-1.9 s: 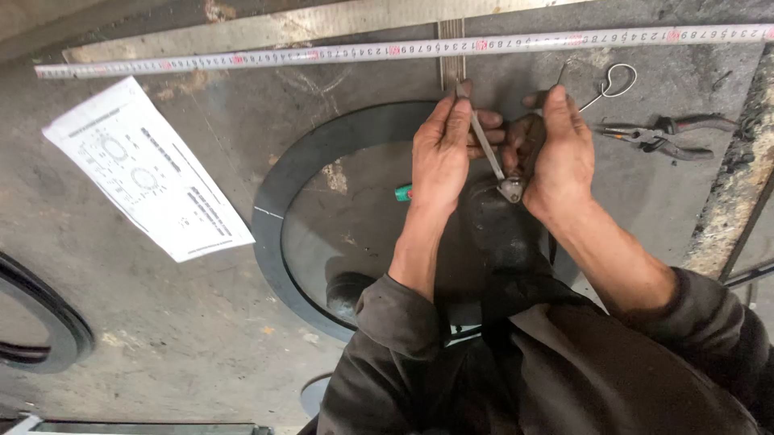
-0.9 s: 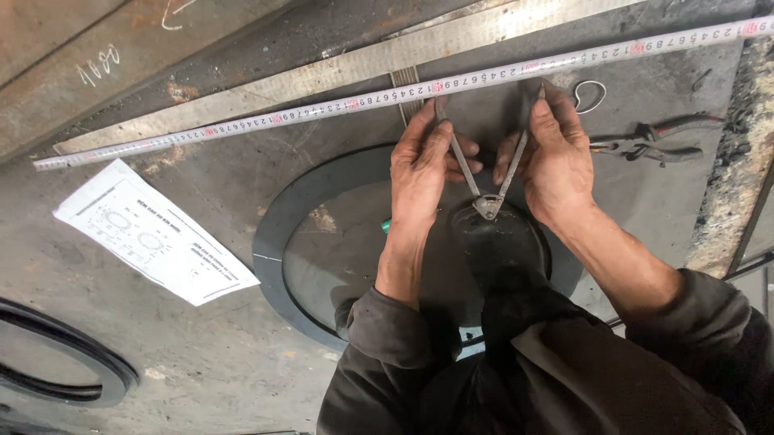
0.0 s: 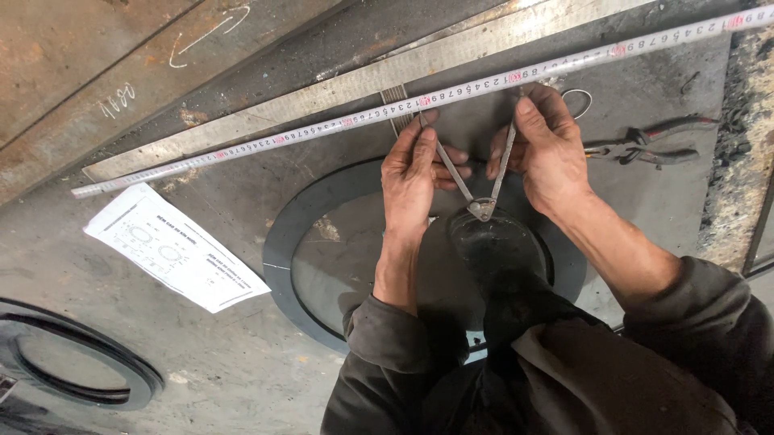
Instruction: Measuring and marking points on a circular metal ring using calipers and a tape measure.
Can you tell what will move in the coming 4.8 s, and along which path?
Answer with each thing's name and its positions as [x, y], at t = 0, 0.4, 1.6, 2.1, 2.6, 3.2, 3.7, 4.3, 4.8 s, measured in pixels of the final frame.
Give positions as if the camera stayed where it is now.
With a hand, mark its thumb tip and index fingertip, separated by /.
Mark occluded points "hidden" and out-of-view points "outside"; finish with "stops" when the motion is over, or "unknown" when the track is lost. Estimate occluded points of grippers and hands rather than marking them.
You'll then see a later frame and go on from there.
left hand: [428, 132]/[438, 114] [430, 133]/[438, 116] [430, 132]/[438, 116] [430, 133]/[438, 118] [429, 134]/[438, 118] [430, 134]/[440, 121] [427, 133]/[442, 130] stops
right hand: [523, 101]/[514, 99] [524, 92]/[514, 92] [524, 93]/[515, 93] [522, 93]/[514, 94] [523, 95]/[515, 98] [521, 96]/[514, 98] [516, 95]/[509, 88] [517, 95]/[513, 95] [517, 115]/[497, 118]

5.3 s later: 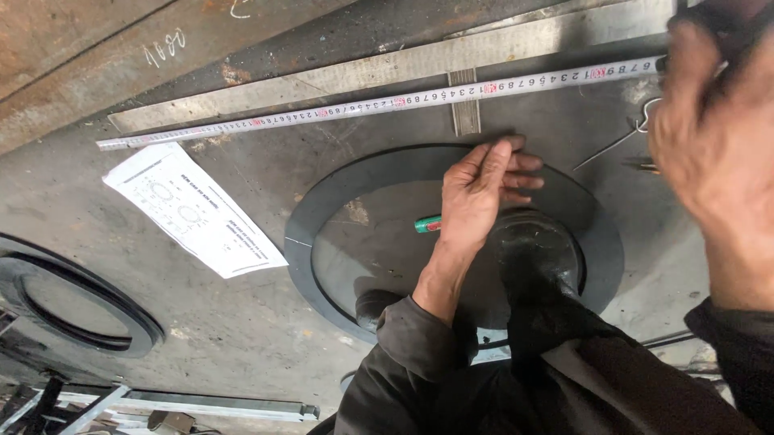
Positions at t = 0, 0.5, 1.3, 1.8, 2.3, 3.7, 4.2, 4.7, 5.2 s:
metal divider calipers: [596, 151] [688, 100] [553, 142] [543, 129] [545, 127] [545, 122] stops
white tape measure: [429, 98] [434, 100] [434, 87] [437, 84] [438, 81] [436, 70] stops
left hand: [502, 146]/[523, 143] [469, 109]/[458, 83] [469, 79]/[460, 73] [471, 72]/[453, 73] [470, 70]/[452, 70] [469, 63]/[459, 55] stops
right hand: [705, 90]/[672, 106] [687, 92]/[681, 93] [527, 153]/[526, 158] [517, 132]/[518, 143] [517, 133]/[519, 141] [517, 126]/[519, 136] stops

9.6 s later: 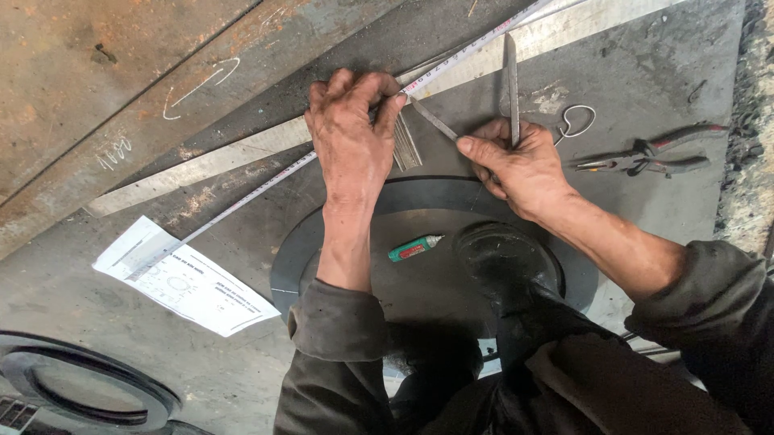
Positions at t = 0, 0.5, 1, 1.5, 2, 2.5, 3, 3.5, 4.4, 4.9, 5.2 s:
metal divider calipers: [487, 135] [488, 132] [485, 132] [486, 133] [486, 133] [486, 132] [486, 134] [503, 173] [600, 304] [577, 305] [533, 310]
white tape measure: [382, 106] [381, 107] [376, 110] [376, 111] [377, 110] [376, 110] [377, 111] [319, 147] [231, 278] stops
left hand: [402, 99]/[394, 92] [400, 100]/[389, 93] [398, 101]/[390, 94] [399, 103]/[387, 94] [400, 104]/[388, 95] [398, 103]/[388, 94] [400, 104]/[389, 96] [378, 105]/[356, 88] [468, 244]/[485, 221] [461, 262]/[444, 227] [501, 314]/[504, 277]
right hand: [464, 143]/[473, 153] [463, 142]/[469, 152] [461, 143]/[469, 151] [462, 144]/[467, 152] [462, 144]/[469, 151] [461, 145]/[468, 152] [463, 144]/[468, 152] [480, 184]/[487, 182] [581, 314]/[587, 298] [559, 315]/[572, 301] [521, 323]/[536, 314]

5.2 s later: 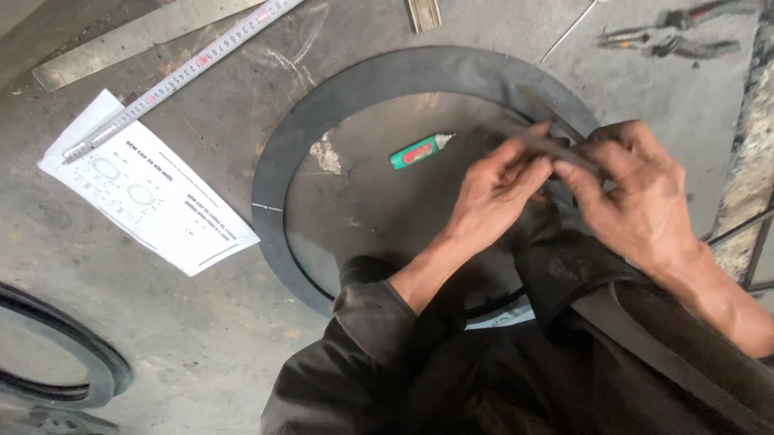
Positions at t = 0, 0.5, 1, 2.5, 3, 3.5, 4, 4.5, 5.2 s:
metal divider calipers: [578, 151] [588, 142] [579, 109] [487, 92] [479, 82] [460, 87] [511, 81] [559, 75] [599, 62]
left hand: [540, 159]/[539, 129] [524, 137]/[548, 124] [535, 102]/[547, 96] [511, 100]/[532, 86] [508, 84]/[540, 72] [492, 111]/[506, 101] [367, 99]/[355, 112] [405, 107]/[397, 99] [449, 121]/[420, 93]
right hand: [564, 167]/[582, 157] [579, 155]/[621, 94] [567, 118]/[603, 67] [457, 98]/[434, 80] [451, 73]/[433, 54] [445, 73]/[428, 57] [445, 66]/[440, 55] [549, 93]/[559, 38] [567, 80]/[587, 76]

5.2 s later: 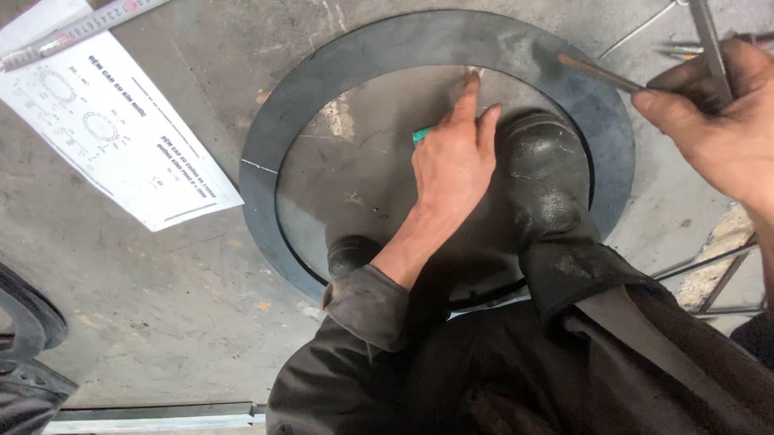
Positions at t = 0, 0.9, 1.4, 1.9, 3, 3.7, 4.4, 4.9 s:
metal divider calipers: [683, 82] [506, 157] [506, 153] [509, 151] [507, 152] [506, 150] [507, 149] [499, 146]
left hand: [498, 114]/[469, 75] [481, 79]/[481, 78] [480, 80]/[482, 75] [483, 78]/[485, 72] [481, 78]/[481, 73] [483, 76]/[481, 77] [484, 73]/[482, 74] [476, 67]/[477, 75]
right hand: [642, 95]/[663, 94] [517, 165]/[488, 174] [517, 163]/[493, 170] [521, 161]/[498, 171] [516, 159]/[493, 171] [516, 160]/[494, 175] [517, 159]/[497, 173] [511, 175]/[483, 181]

